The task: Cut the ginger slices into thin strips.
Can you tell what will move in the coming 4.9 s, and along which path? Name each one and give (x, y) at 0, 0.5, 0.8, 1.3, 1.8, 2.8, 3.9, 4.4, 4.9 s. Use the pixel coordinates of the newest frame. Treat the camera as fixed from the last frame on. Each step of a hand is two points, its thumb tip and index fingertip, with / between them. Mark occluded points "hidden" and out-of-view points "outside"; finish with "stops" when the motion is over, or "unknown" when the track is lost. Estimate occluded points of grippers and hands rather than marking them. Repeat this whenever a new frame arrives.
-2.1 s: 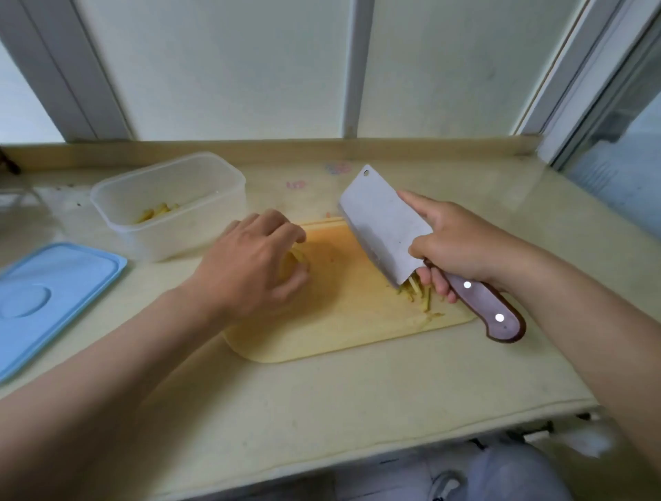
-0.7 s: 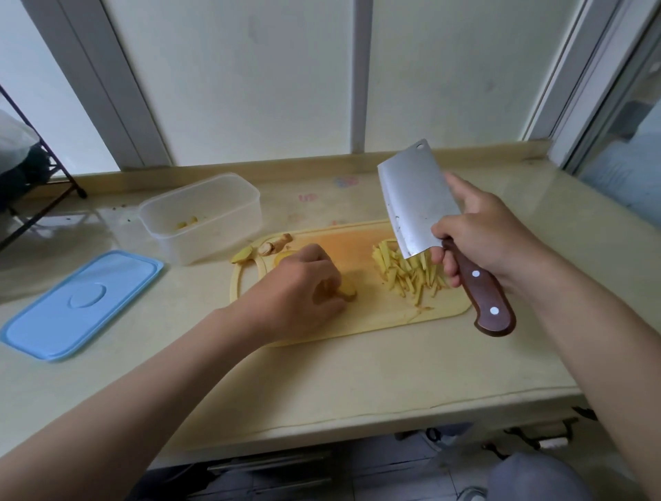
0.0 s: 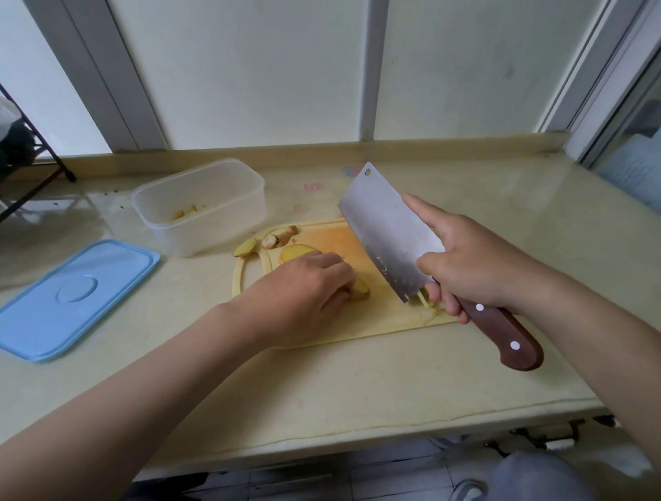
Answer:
cleaver with wooden handle: (405, 248) (404, 252) (406, 252) (402, 254) (390, 255) (380, 237) (362, 244) (369, 249) (370, 237)
small stack of ginger slices: (357, 289) (360, 288) (361, 289) (357, 278) (357, 277) (353, 278) stops
left hand: (346, 290)/(345, 287) (343, 299)/(352, 291) (336, 282)/(351, 273) (340, 286)/(355, 284) (346, 284)/(350, 288) (344, 291)/(343, 294) stops
right hand: (429, 257)/(397, 183) (431, 262)/(400, 190) (431, 262)/(402, 190) (425, 263)/(394, 190) (412, 264)/(372, 196) (398, 257)/(366, 183) (386, 252)/(342, 189) (395, 263)/(353, 195) (390, 262)/(364, 185)

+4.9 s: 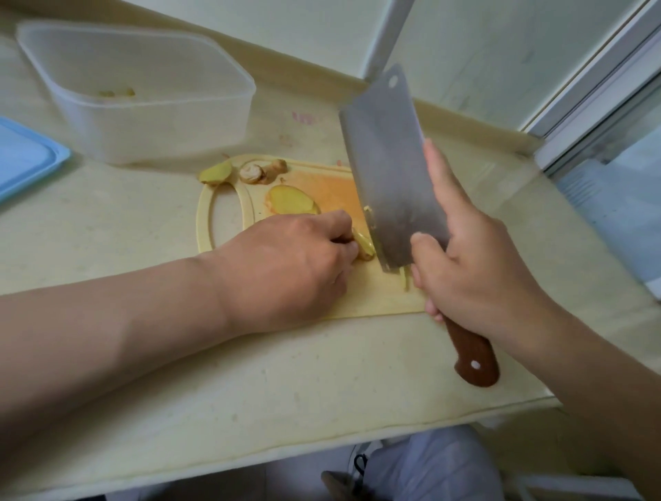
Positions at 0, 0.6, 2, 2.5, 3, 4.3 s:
cleaver with wooden handle: (405, 198) (389, 191) (394, 199) (370, 177) (396, 217) (370, 178)
right hand: (418, 233)/(420, 127) (409, 222)/(394, 117) (411, 229)/(411, 133) (395, 204)/(383, 107) (423, 240)/(413, 144) (397, 204)/(381, 111)

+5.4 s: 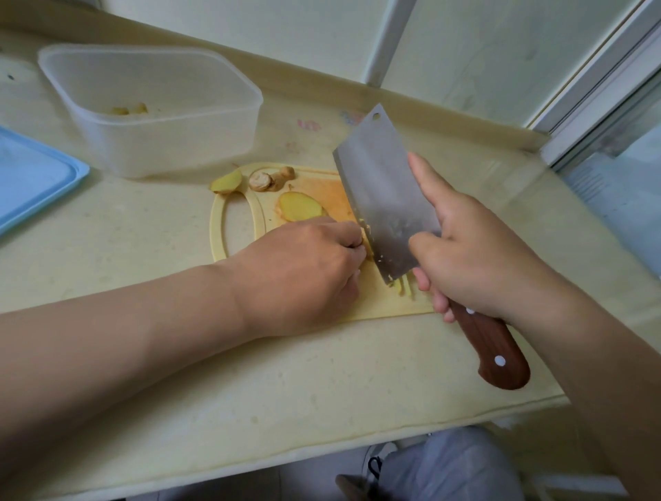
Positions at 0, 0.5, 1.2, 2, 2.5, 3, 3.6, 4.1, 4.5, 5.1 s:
cleaver with wooden handle: (397, 213) (391, 187) (401, 203) (367, 186) (375, 190) (411, 188) (428, 184) (428, 187) (385, 208) (380, 222)
small stack of ginger slices: (367, 248) (366, 241) (362, 243) (360, 244) (361, 240) (374, 239) (375, 240) (360, 242) (347, 251) (345, 254)
left hand: (356, 263)/(346, 269) (355, 268)/(347, 267) (353, 262)/(339, 272) (353, 266)/(340, 274) (350, 266)/(343, 271) (350, 267)/(359, 256) (354, 266)/(366, 238) (347, 262)/(347, 255) (331, 270)/(327, 265) (332, 272)/(336, 257)
right hand: (418, 237)/(401, 140) (409, 218)/(402, 118) (423, 231)/(413, 126) (397, 212)/(377, 121) (402, 216)/(380, 123) (432, 208)/(411, 125) (447, 208)/(432, 116) (447, 215)/(437, 117) (406, 236)/(394, 125) (398, 243)/(383, 140)

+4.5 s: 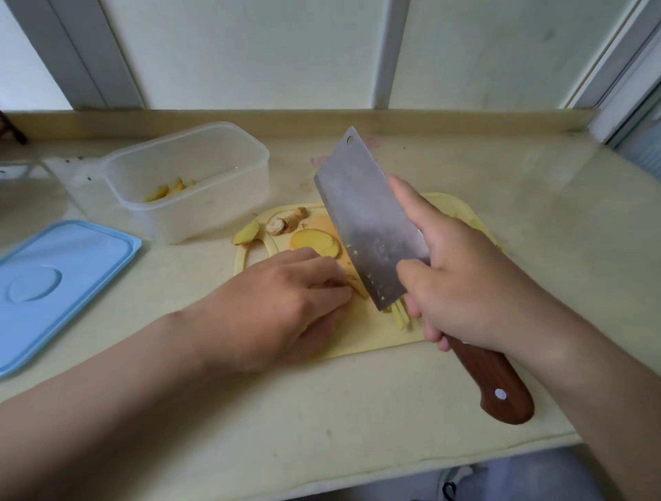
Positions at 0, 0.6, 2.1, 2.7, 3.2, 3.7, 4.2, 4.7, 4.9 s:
cleaver with wooden handle: (382, 240) (380, 253) (349, 255) (375, 252) (361, 251) (383, 238) (415, 238) (411, 226) (400, 230)
small stack of ginger slices: (355, 283) (355, 286) (331, 281) (348, 282) (347, 281) (353, 278) stops
thin ginger slice: hidden hidden hidden hidden hidden hidden hidden (302, 220) (288, 244)
left hand: (340, 305)/(340, 298) (341, 306)/(348, 289) (314, 298)/(314, 301) (323, 305)/(334, 296) (329, 306)/(347, 286) (332, 307)/(351, 281) (321, 230)/(313, 217) (304, 222)/(297, 208) (288, 241)/(287, 228)
right hand: (408, 263)/(377, 162) (402, 271)/(370, 176) (375, 271)/(340, 178) (396, 275)/(374, 174) (384, 268)/(350, 174) (411, 261)/(385, 166) (444, 258)/(413, 166) (439, 251)/(414, 150) (428, 252)/(400, 153)

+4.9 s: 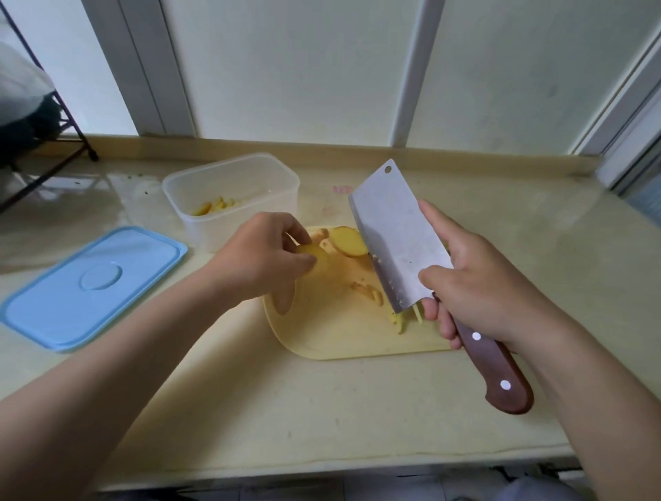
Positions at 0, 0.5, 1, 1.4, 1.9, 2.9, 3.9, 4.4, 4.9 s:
cleaver with wooden handle: (408, 252) (402, 250) (414, 241) (380, 275) (438, 262) (456, 241) (474, 256) (522, 270) (496, 236)
large oval ginger slice: (348, 242) (348, 242) (314, 249) (298, 260) (299, 261) (310, 266) stops
thin ginger slice: (313, 257) (307, 278) stops
left hand: (311, 256)/(311, 244) (312, 229)/(310, 245) (318, 241)/(310, 249) (302, 254)/(292, 257) (302, 257)/(293, 248) (389, 235)/(412, 258) (386, 209)/(428, 233) (394, 260)/(407, 223) (363, 251)/(374, 229)
right hand: (431, 273)/(411, 188) (428, 273)/(408, 184) (436, 269)/(416, 180) (405, 291)/(385, 213) (462, 276)/(424, 213) (465, 262)/(445, 222) (495, 274)/(484, 220) (541, 294)/(527, 215) (542, 291)/(541, 256)

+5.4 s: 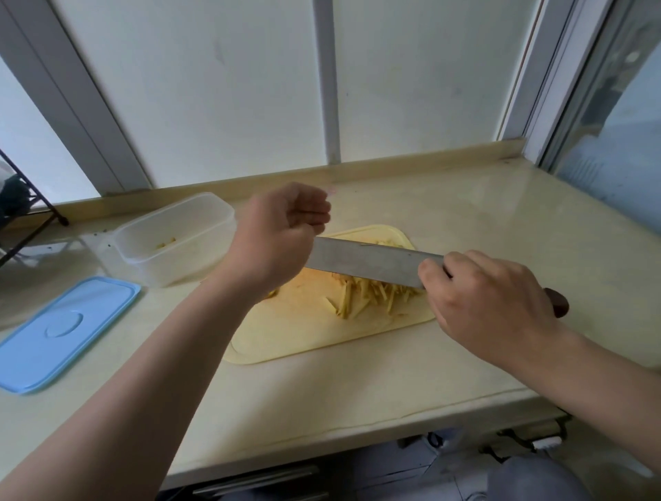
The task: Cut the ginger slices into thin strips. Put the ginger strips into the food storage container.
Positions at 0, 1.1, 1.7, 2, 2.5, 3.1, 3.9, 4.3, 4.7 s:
cleaver with wooden handle: (384, 264) (405, 284) (471, 247) (463, 263) (423, 276) (408, 268) (193, 227) (173, 219) (194, 209)
pile of ginger strips: (372, 289) (372, 289) (372, 289) (372, 289) (395, 266) (387, 241) (148, 209) (98, 235) (114, 243)
left hand: (293, 233)/(326, 203) (357, 218)/(343, 222) (344, 256)/(332, 240) (357, 273)/(337, 243) (394, 247)/(368, 237) (401, 226)/(394, 238) (212, 183)/(218, 190) (187, 193)/(193, 198) (178, 204)/(183, 185)
right hand: (452, 275)/(450, 282) (470, 293)/(471, 303) (490, 268)/(490, 271) (483, 288)/(490, 283) (443, 301)/(446, 299) (415, 282)/(418, 285) (215, 227)/(207, 223) (197, 225)/(182, 228) (222, 216)/(210, 219)

